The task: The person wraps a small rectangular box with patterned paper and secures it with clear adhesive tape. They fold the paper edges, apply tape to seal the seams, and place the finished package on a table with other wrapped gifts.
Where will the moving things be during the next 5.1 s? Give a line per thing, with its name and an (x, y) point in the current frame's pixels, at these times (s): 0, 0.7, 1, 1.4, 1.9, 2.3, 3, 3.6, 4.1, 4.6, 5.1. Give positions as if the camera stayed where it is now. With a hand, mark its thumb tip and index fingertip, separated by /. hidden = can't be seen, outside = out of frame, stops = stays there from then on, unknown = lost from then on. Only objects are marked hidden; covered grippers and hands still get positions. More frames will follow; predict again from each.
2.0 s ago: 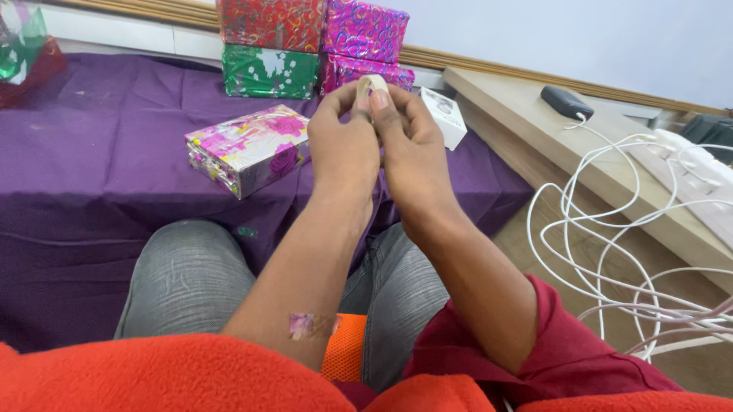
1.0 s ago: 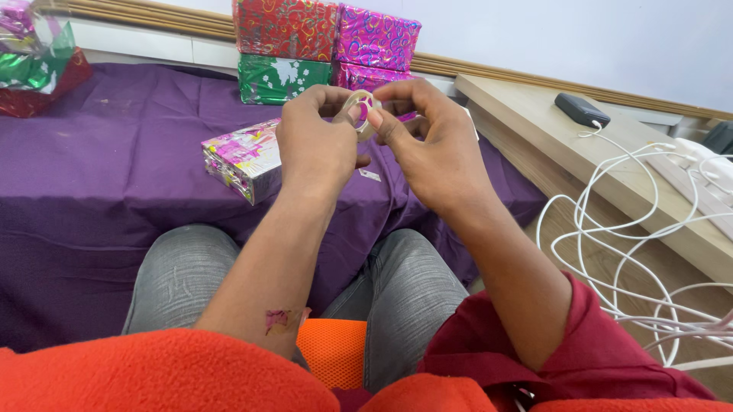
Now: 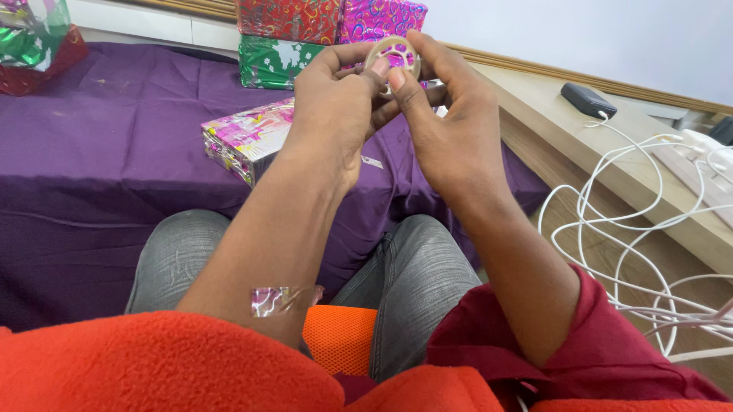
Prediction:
small roll of clear tape: (393, 64) (394, 63) (407, 69) (413, 79) (393, 80) (395, 89) (382, 94) (419, 108) (423, 112) (425, 116) (402, 112)
left hand: (384, 58)/(379, 49) (377, 60)/(382, 52) (394, 64)/(391, 64) (399, 73)/(391, 73) (381, 82)/(371, 78) (386, 87)/(386, 86) (372, 89)/(375, 92) (409, 104)/(409, 106) (412, 108)/(416, 109) (417, 110)/(418, 115) (389, 110)/(381, 112)
right hand: (393, 77)/(413, 30) (415, 85)/(423, 70) (429, 78)/(437, 74) (437, 83)/(445, 88) (419, 88)/(421, 89) (420, 97)/(433, 100) (407, 91)/(409, 90) (439, 105)/(452, 105) (452, 114)/(448, 111) (451, 119)/(461, 122) (437, 112)/(446, 110)

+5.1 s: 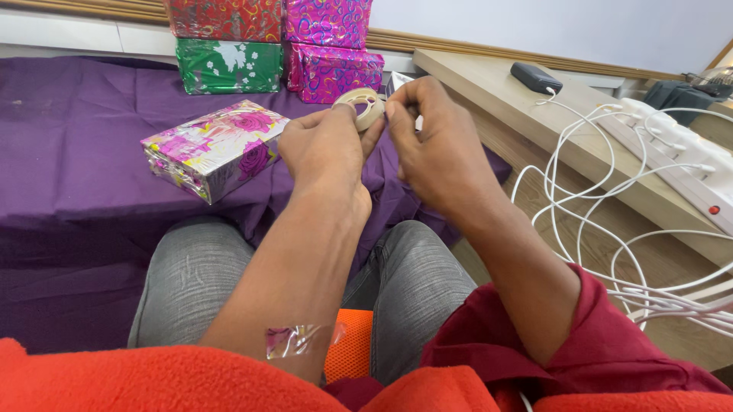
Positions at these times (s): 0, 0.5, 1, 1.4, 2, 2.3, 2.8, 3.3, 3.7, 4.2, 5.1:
small roll of clear tape: (361, 109) (330, 100) (313, 102) (336, 96) (347, 64) (362, 51) hidden hidden hidden hidden hidden
left hand: (348, 107)/(341, 109) (321, 99)/(330, 102) (299, 101)/(301, 104) (356, 93)/(341, 69) (348, 38)/(353, 55) (352, 26)/(367, 53) (388, 69)/(368, 91) (373, 68)/(352, 91) (362, 78)/(355, 88) (324, 86)/(315, 92) (347, 100)/(342, 63)
right hand: (394, 106)/(403, 103) (348, 98)/(352, 94) (333, 97)/(340, 103) (363, 80)/(365, 86) (390, 24)/(394, 23) (407, 5)/(393, 22) (402, 38)/(414, 40) (413, 47)/(427, 48) (405, 63)/(436, 42) (409, 40)/(409, 36) (366, 108)/(359, 104)

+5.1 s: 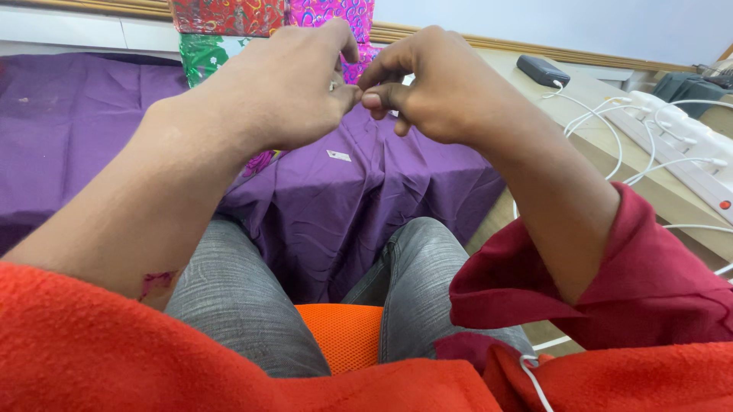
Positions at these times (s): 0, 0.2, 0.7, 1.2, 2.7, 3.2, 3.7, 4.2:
box wrapped in silver floral paper: (257, 162) (257, 162) (257, 162) (257, 162) (242, 128) (304, 108) (321, 155) (321, 148)
piece of clear tape: hidden hidden hidden hidden (374, 106) (384, 95) (327, 138) (316, 131)
left hand: (350, 89)/(345, 52) (341, 115)/(341, 113) (333, 91)/(325, 125) (349, 94)/(363, 108) (267, 162)/(172, 79) (292, 155)/(238, 29) (290, 209)/(283, 89) (296, 199)/(269, 97)
right hand: (369, 97)/(362, 94) (372, 113)/(365, 106) (352, 103)/(351, 95) (357, 112)/(375, 102) (370, 98)/(366, 78) (375, 54)/(366, 35) (323, 119)/(340, 48) (305, 115)/(308, 42)

